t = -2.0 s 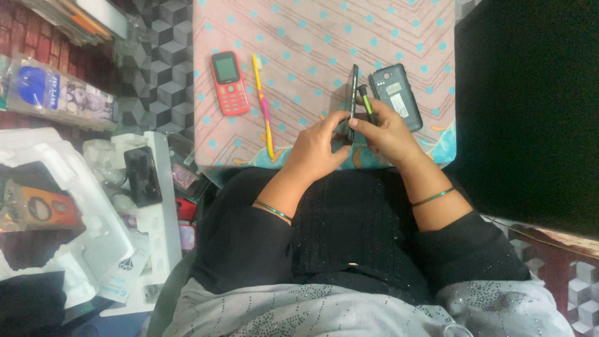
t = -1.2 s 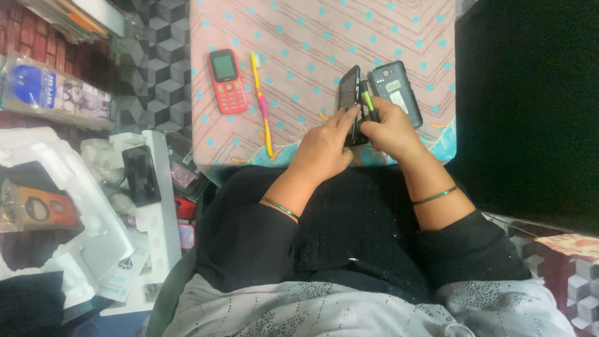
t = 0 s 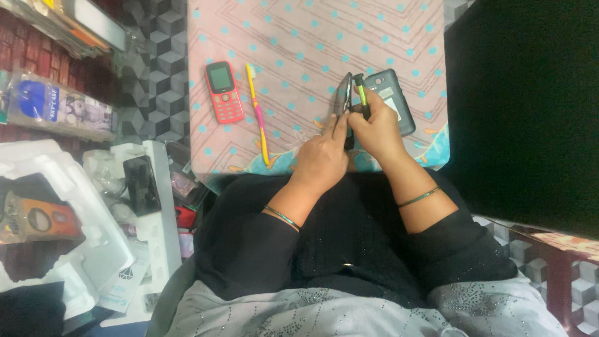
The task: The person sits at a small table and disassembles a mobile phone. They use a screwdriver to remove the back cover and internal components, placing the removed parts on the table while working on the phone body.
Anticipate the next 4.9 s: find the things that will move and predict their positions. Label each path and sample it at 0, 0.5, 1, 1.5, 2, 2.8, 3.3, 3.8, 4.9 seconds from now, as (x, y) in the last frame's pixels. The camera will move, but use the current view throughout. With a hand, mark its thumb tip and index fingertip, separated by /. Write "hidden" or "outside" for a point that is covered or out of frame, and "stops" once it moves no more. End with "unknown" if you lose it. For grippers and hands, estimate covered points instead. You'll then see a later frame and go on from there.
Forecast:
black smartphone body: (343, 110) (335, 111) (351, 117) (354, 120) (355, 123) (357, 125) (334, 109) (344, 118) (341, 149)
green and black screwdriver: (364, 101) (357, 109) (374, 102) (378, 99) (386, 95) (392, 94) (394, 95) (380, 106) (347, 128)
black plastic phone midframe: (350, 110) (338, 111) (352, 118) (360, 127) (360, 131) (362, 132) (339, 111) (345, 117) (339, 149)
black battery with red logo: hidden hidden hidden hidden hidden hidden (332, 120) (340, 122) (343, 159)
left hand: (340, 151)/(343, 111) (336, 143)/(333, 109) (334, 151)/(345, 121) (344, 155)/(346, 144) (340, 152)/(342, 147) (338, 150)/(346, 141) (322, 127)/(322, 108) (334, 126)/(331, 106) (334, 128)/(332, 113)
right hand: (352, 114)/(357, 89) (341, 118)/(343, 105) (352, 114)/(360, 96) (370, 104)/(378, 83) (376, 102)/(379, 92) (380, 100)/(382, 96) (375, 95)/(374, 93) (359, 107)/(361, 103) (341, 137)/(339, 105)

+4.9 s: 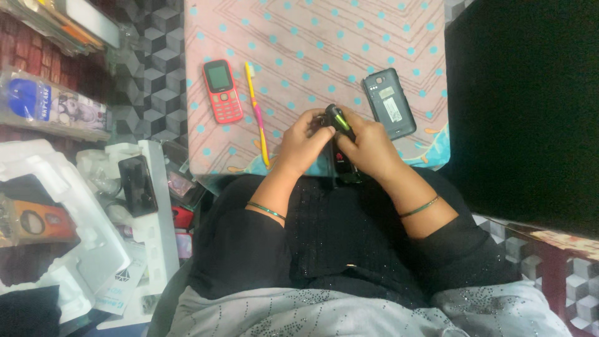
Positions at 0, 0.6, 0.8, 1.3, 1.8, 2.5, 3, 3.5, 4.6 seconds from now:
black smartphone body: (340, 148) (337, 146) (337, 146) (338, 137) (338, 123) (336, 126) stops
green and black screwdriver: (345, 127) (343, 125) (343, 127) (362, 112) (370, 108) (388, 98) (398, 86) (377, 89) (373, 82)
black plastic phone midframe: (338, 148) (324, 146) (321, 146) (338, 136) (338, 122) (336, 125) stops
black battery with red logo: (342, 158) (340, 158) (340, 157) (338, 147) (334, 133) (333, 134) (323, 134) (325, 134) (328, 133)
left hand: (333, 127)/(330, 112) (321, 119)/(328, 108) (318, 120)/(327, 108) (324, 117)/(315, 100) (345, 138)/(313, 99) (340, 158)/(329, 117) (320, 155)/(322, 115) (322, 154)/(326, 118) (325, 153)/(326, 118)
right hand: (339, 137)/(338, 104) (333, 135)/(334, 104) (334, 135)/(336, 104) (344, 124)/(341, 111) (350, 115)/(352, 109) (380, 103)/(377, 101) (390, 94)/(427, 62) (372, 94)/(396, 68) (368, 87)/(389, 62)

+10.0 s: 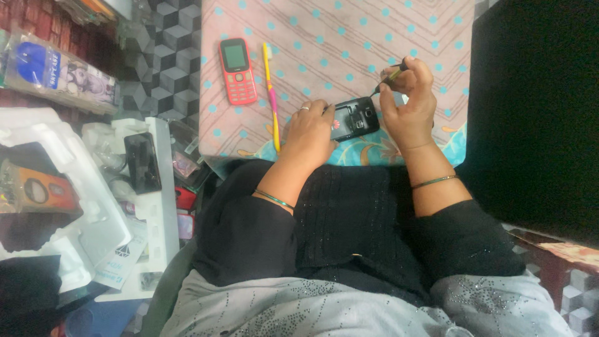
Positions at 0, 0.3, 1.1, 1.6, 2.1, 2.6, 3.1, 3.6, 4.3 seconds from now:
green and black screwdriver: (389, 78) (391, 77) (391, 78) (394, 78) (393, 78) (393, 80) (441, 68) (400, 95) (431, 93)
black plastic phone midframe: (346, 119) (347, 119) (347, 119) (348, 120) (347, 119) (345, 118) (351, 114) (362, 108) (378, 82)
left hand: (334, 146)/(334, 108) (334, 146)/(334, 107) (334, 146)/(334, 108) (335, 146)/(339, 109) (334, 146)/(340, 107) (334, 145)/(339, 103) (340, 140)/(339, 101) (350, 126)/(343, 105) (340, 113)/(332, 89)
right hand: (382, 86)/(408, 61) (387, 86)/(412, 60) (384, 88)/(413, 63) (389, 85)/(418, 55) (384, 88)/(415, 59) (388, 85)/(420, 56) (428, 79)/(479, 53) (386, 103)/(384, 90) (407, 98)/(411, 91)

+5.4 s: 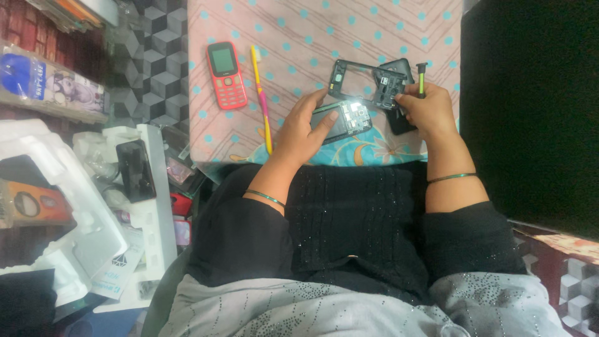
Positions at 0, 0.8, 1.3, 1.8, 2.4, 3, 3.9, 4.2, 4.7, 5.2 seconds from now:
green and black screwdriver: (421, 88) (423, 87) (424, 85) (401, 92) (427, 75) (429, 70) (410, 82) (398, 84) (385, 88) (389, 87)
black plastic phone midframe: (368, 84) (374, 73) (375, 73) (348, 89) (320, 72) stops
left hand: (337, 114)/(325, 89) (336, 115)/(325, 91) (337, 115)/(324, 92) (314, 99)/(309, 84) (310, 103)/(289, 65) (308, 148)/(311, 100) (309, 136)/(306, 94) (317, 138)/(309, 97) (321, 134)/(314, 103) (318, 136)/(316, 107)
right hand: (396, 97)/(403, 91) (402, 91)/(399, 85) (401, 94)/(413, 73) (379, 101)/(381, 87) (418, 76)/(418, 62) (422, 71)/(417, 66) (412, 76)/(420, 71) (393, 82)/(405, 75) (370, 96)/(384, 81) (370, 94)/(384, 80)

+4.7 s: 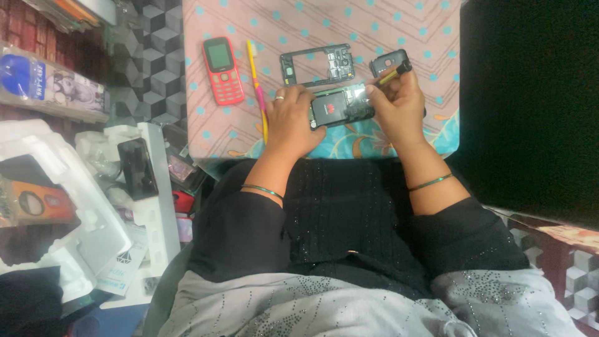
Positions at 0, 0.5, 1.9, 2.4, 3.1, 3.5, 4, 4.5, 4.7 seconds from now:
green and black screwdriver: (385, 81) (389, 80) (396, 81) (389, 69) (356, 102) (261, 249) (297, 201) (373, 43) (427, 43)
black battery with red logo: (330, 109) (328, 108) (363, 76) (352, 67) (348, 63) stops
left hand: (321, 129)/(314, 97) (318, 131)/(315, 102) (323, 114)/(317, 91) (323, 115)/(302, 96) (315, 106)/(305, 87) (314, 77)/(310, 72) outside (476, 247)/(465, 245) (451, 248)/(435, 237)
right hand: (370, 89)/(384, 73) (370, 87)/(384, 72) (375, 85)/(384, 71) (369, 73)/(372, 61) (343, 114)/(342, 108) (257, 266)/(247, 232) (292, 211)/(290, 197) (367, 46)/(373, 26) (424, 24)/(430, 14)

